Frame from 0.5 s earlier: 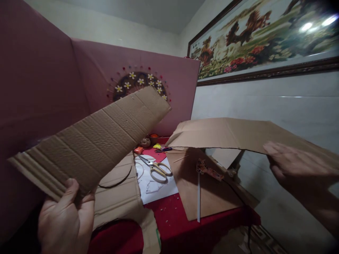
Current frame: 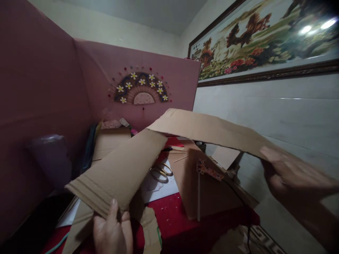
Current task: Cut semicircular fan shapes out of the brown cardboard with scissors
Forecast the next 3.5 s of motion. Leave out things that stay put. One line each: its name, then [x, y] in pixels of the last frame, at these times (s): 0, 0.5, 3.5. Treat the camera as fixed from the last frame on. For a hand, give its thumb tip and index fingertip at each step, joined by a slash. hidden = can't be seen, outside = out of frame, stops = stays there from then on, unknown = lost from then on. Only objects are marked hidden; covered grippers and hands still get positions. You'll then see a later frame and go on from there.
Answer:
large creased cardboard sheet: [217, 131] [193, 152] hidden
long rectangular cardboard strip: [122, 169] [131, 202] [115, 186]
left hand: [118, 202]/[113, 197] [101, 217]/[87, 204] [110, 176]/[97, 167]
right hand: [270, 160]/[264, 148] [229, 169]/[216, 161] unknown

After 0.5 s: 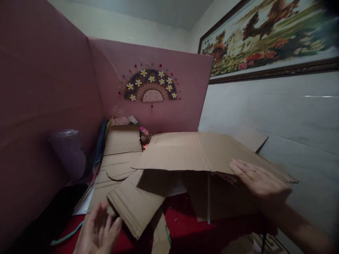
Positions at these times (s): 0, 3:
long rectangular cardboard strip: [140, 198] [125, 180]
left hand: [113, 209]/[99, 195] [120, 170]/[108, 161]

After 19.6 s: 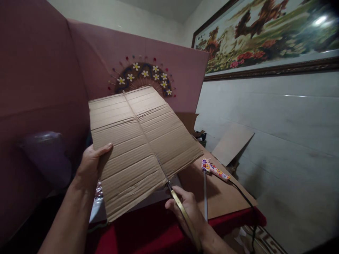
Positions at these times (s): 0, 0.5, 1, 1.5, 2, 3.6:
large creased cardboard sheet: [143, 139] [148, 142] [148, 144] [148, 140] [149, 149] [149, 144]
left hand: [115, 146]/[112, 139] [118, 145]/[114, 140] [121, 147]/[117, 143] [122, 148]/[117, 143] [124, 151]/[121, 148] [124, 154]/[121, 146]
right hand: [165, 201]/[168, 203] [186, 199]/[174, 207] [177, 191]/[173, 205] [163, 192]/[171, 203] [175, 191]/[171, 203] [160, 185]/[163, 195]

